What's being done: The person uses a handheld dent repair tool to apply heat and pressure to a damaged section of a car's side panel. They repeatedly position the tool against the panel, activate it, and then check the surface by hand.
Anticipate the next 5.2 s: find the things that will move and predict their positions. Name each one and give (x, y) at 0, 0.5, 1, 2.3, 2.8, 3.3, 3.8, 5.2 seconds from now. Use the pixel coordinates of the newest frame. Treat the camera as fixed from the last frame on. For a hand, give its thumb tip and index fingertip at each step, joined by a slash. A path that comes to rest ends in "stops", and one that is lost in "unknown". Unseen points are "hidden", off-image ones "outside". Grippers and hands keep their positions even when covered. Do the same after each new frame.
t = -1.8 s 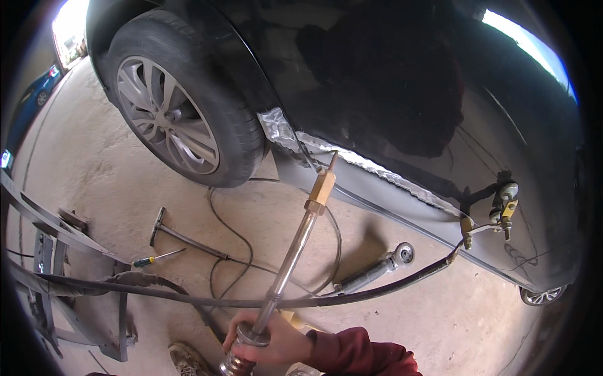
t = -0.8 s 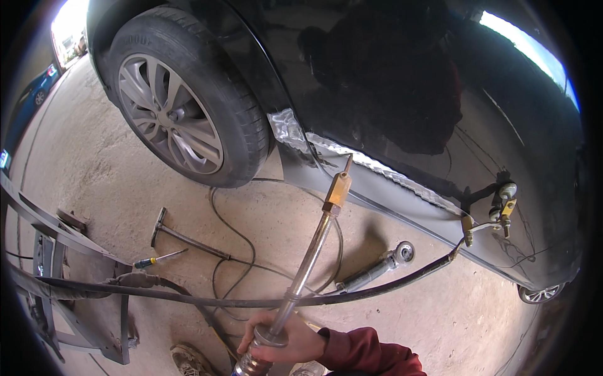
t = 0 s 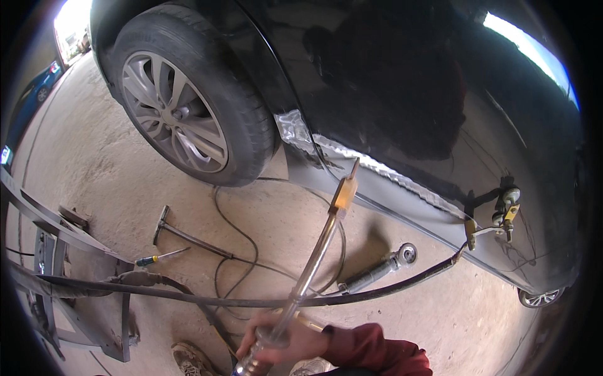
right hand: (259, 348)/(254, 333) (257, 355)/(251, 341) (257, 356)/(252, 344) (261, 357)/(253, 342) (264, 354)/(254, 338) (263, 357)/(256, 343) (265, 360)/(259, 346) (268, 355)/(262, 342)

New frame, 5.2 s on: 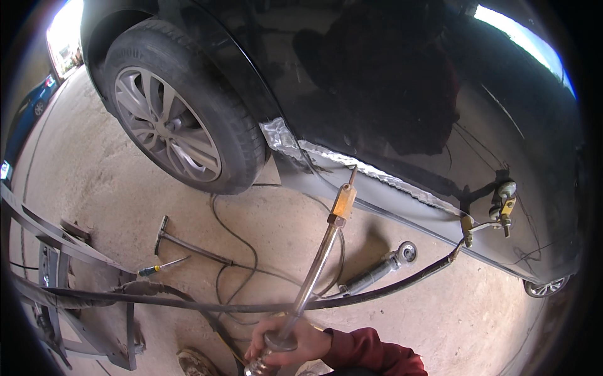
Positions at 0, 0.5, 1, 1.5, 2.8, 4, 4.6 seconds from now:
right hand: (267, 358)/(260, 346) (267, 362)/(262, 350) (268, 364)/(262, 352) (269, 363)/(265, 350) (271, 364)/(267, 352) stops

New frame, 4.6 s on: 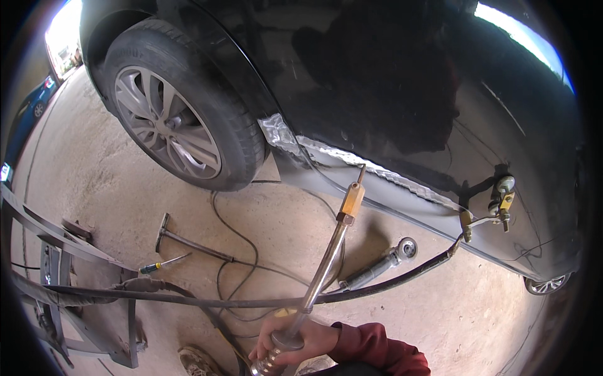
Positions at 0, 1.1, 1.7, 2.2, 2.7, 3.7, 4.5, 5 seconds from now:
slide hammer dent puller with blue handle: (306, 306) (305, 311) (306, 308) (309, 307) (312, 313) (306, 300) (300, 280) (309, 280)
left hand: outside outside outside outside (249, 375)/outside (249, 372)/outside (256, 373)/outside (258, 373)/outside
right hand: (276, 360)/(270, 350) (277, 363)/(270, 351) (278, 361)/(272, 349) (280, 362)/(273, 351) (273, 360)/(264, 339) outside unknown

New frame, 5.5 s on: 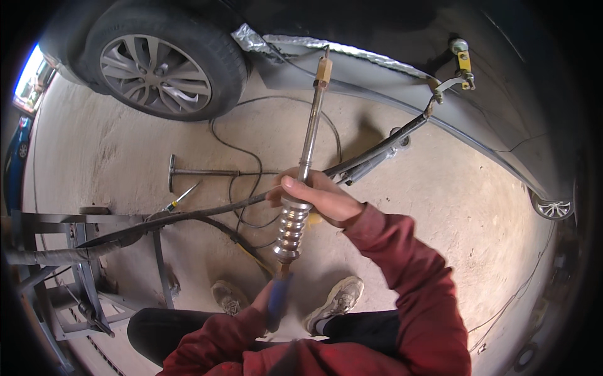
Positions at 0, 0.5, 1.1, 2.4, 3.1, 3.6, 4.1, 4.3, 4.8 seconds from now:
slide hammer dent puller with blue handle: (305, 164) (291, 158) (290, 167) (300, 169) (299, 169) (300, 160) (297, 169) (300, 167) (297, 171)
left hand: (279, 279)/(288, 292) (261, 279)/(275, 289) (263, 283)/(276, 288) (283, 288)/(295, 302) (283, 292)/(294, 305) (277, 288)/(290, 304) (277, 288)/(289, 301) (265, 284)/(280, 291) (289, 293)/(303, 307)
right hand: (286, 181)/(275, 183) (285, 153)/(282, 175) (286, 180)/(284, 196) (303, 178)/(297, 198) (305, 177)/(300, 196) (305, 163)/(299, 183) (299, 179)/(298, 198) (298, 185)/(301, 201) (298, 185)/(303, 206)

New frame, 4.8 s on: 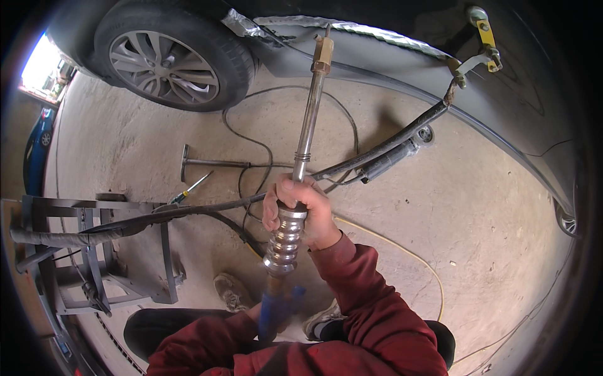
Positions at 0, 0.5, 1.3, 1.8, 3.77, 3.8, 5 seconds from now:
slide hammer dent puller with blue handle: (301, 164) (309, 160) (309, 162) (308, 161) (315, 163) (315, 161) (318, 172)
right hand: (288, 180)/(295, 204) (297, 176)/(303, 199) (298, 176)/(303, 202) (297, 172)/(286, 193) (319, 153)/(304, 180) (320, 149)/(305, 175) (276, 222)/(279, 215)

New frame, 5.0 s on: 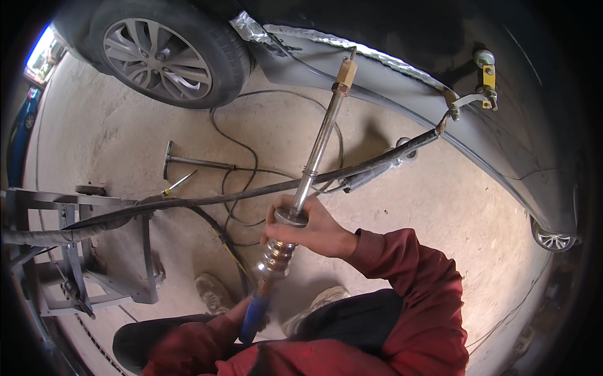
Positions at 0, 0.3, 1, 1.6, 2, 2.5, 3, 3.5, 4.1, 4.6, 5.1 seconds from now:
slide hammer dent puller with blue handle: (306, 181) (311, 193) (318, 189) (316, 189) (316, 188) (317, 187) (316, 188) (321, 190) stops
left hand: (263, 296)/(273, 308) (281, 302)/(282, 318) (282, 297)/(281, 316) (276, 297)/(277, 318) (274, 301)/(281, 312) (292, 308)/(298, 318) (286, 303)/(296, 316) (290, 300)/(289, 316) (289, 301)/(286, 319) (286, 298)/(286, 316) (267, 293)/(282, 301)
right hand: (270, 233)/(271, 225) (277, 246)/(278, 237) (284, 239)/(287, 230) (281, 239)/(280, 226) (284, 238)/(283, 230) (289, 240)/(288, 231) (289, 239)/(289, 231) (291, 237)/(292, 228) (294, 234)/(295, 225) (297, 220)/(296, 211) (295, 239)/(292, 229)

